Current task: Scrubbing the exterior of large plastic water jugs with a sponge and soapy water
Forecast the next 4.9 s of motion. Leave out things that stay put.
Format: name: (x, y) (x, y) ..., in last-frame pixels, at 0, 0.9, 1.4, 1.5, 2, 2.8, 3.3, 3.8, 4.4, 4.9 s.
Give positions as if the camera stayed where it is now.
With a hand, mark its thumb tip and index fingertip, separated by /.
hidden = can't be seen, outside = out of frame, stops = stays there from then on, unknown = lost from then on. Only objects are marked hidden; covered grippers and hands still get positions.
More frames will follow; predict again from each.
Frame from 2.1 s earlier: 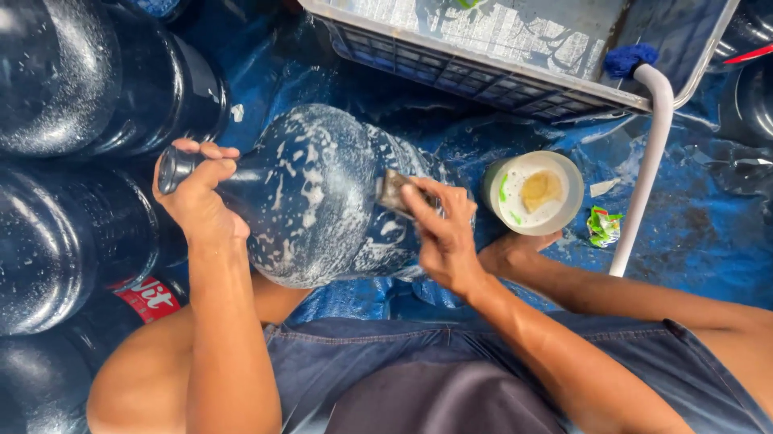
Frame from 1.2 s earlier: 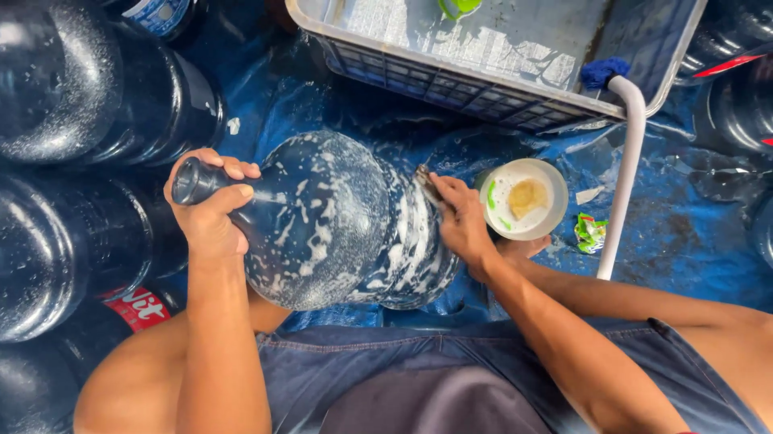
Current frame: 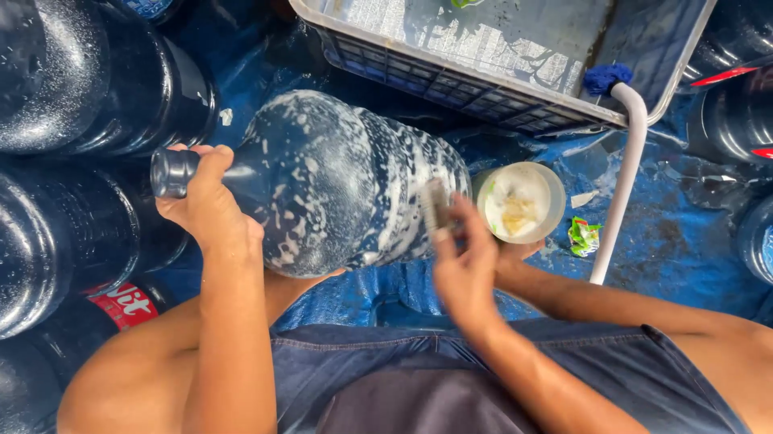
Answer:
large soapy blue water jug: (332, 183) (330, 191) (333, 189) (327, 191) (320, 185) (333, 193) (331, 197) (327, 191) (328, 195) (350, 186)
gray-brown scouring sponge: (436, 207) (407, 180) (421, 215) (439, 180) (381, 189) (374, 112) (387, 131) (397, 227) (425, 177) (462, 159)
left hand: (228, 148)/(185, 149) (249, 154)/(209, 142) (239, 156)/(202, 147) (243, 155)/(205, 146) (220, 151)/(183, 149) (254, 157)/(219, 158) (250, 161)/(211, 157) (227, 159)/(188, 162) (242, 159)/(201, 148) (262, 168)/(215, 148)
right hand: (439, 234)/(450, 195) (420, 208)/(410, 175) (435, 235)/(422, 211) (449, 206)/(442, 176) (408, 219)/(384, 190) (388, 117)/(390, 97) (393, 153)/(397, 135) (390, 252)/(400, 219) (414, 203)/(427, 168) (471, 181)/(467, 154)

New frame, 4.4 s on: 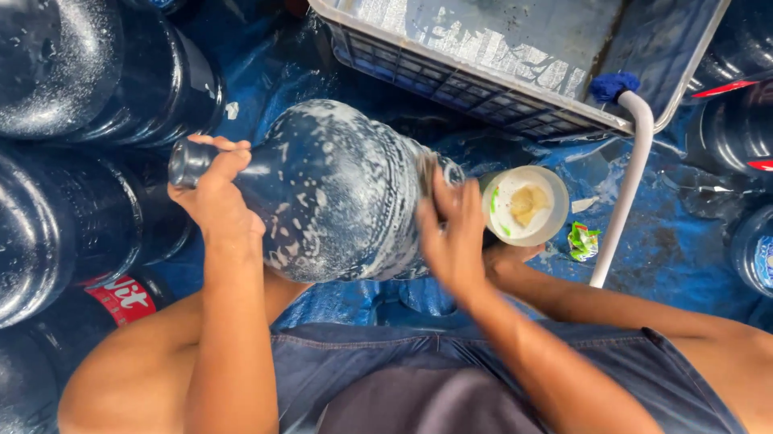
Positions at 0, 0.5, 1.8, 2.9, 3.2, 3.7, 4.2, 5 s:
large soapy blue water jug: (335, 193) (356, 184) (348, 182) (340, 154) (343, 152) (341, 163) (342, 166) (343, 188)
gray-brown scouring sponge: (430, 176) (465, 160) (431, 129) (455, 188) (425, 224) (455, 169) (412, 207) (433, 202)
left hand: (252, 157)/(213, 146) (271, 166)/(227, 145) (230, 140)/(205, 131) (202, 116)/(180, 124) (206, 114)/(188, 121) (216, 117)/(184, 109) (224, 105)/(180, 133) (234, 128)/(194, 125)
right hand: (419, 202)/(432, 167) (474, 181)/(470, 155) (434, 142)/(433, 129) (462, 214)/(455, 190) (449, 241)/(430, 225) (461, 198)/(456, 171) (434, 231)/(409, 208) (451, 223)/(440, 202)

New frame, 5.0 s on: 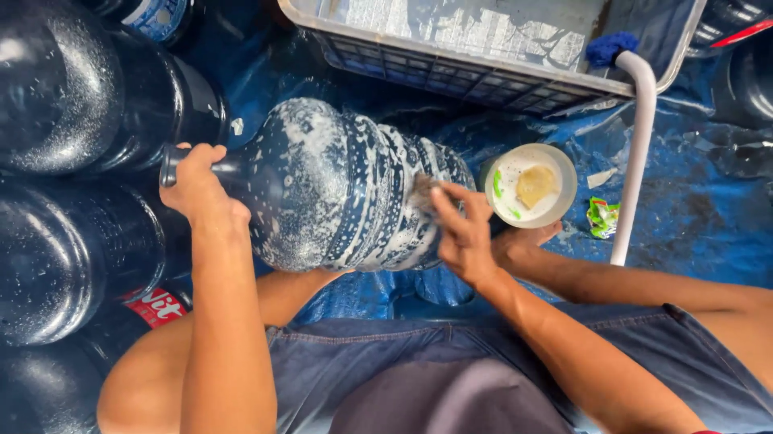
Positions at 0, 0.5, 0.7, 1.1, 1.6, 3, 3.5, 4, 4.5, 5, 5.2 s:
large soapy blue water jug: (335, 188) (327, 193) (332, 194) (347, 209) (343, 194) (318, 214) (324, 219) (326, 217) (319, 201) (308, 200) (314, 203)
gray-brown scouring sponge: (423, 193) (457, 177) (434, 222) (413, 145) (447, 144) (431, 173) (406, 176) (445, 189) (520, 177) (448, 182) (446, 230)
left hand: (219, 142)/(181, 144) (214, 154)/(176, 158) (209, 162)/(176, 168) (262, 180)/(219, 172) (267, 217)/(215, 191) (206, 182)/(174, 185) (220, 179)/(183, 178) (227, 172)/(189, 171) (193, 177)/(171, 189) (184, 186)/(161, 206) (185, 191)/(162, 212)
right hand: (444, 212)/(429, 193) (462, 203)/(461, 173) (422, 243)/(438, 210) (428, 142)/(414, 145) (454, 173)/(457, 140) (449, 200)/(434, 167) (429, 202)/(406, 169) (471, 212)/(444, 179) (538, 202)/(524, 168) (448, 215)/(458, 179) (437, 252)/(448, 220)

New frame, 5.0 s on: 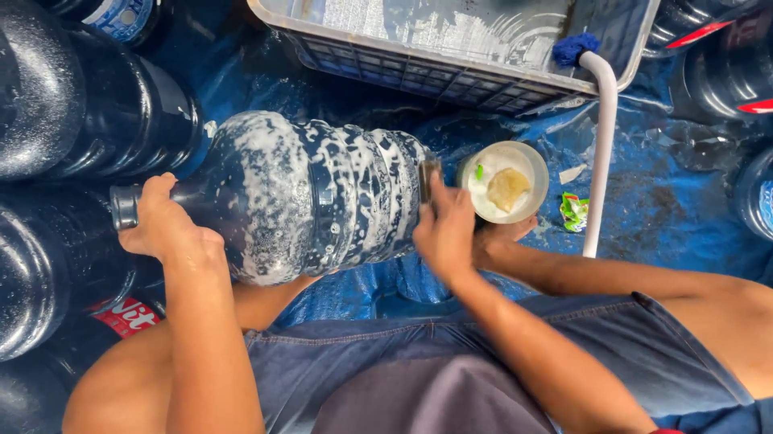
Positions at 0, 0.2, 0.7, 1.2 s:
large soapy blue water jug: (290, 199) (296, 202) (303, 208) (323, 207)
gray-brown scouring sponge: (430, 181) (428, 229) (423, 163) (421, 156)
left hand: (160, 183)/(136, 204) (162, 189)/(137, 210) (193, 172)/(156, 173) (223, 172)/(194, 164)
right hand: (430, 213)/(439, 178) (419, 251)/(430, 218) (426, 176)/(424, 157) (434, 158)/(426, 157)

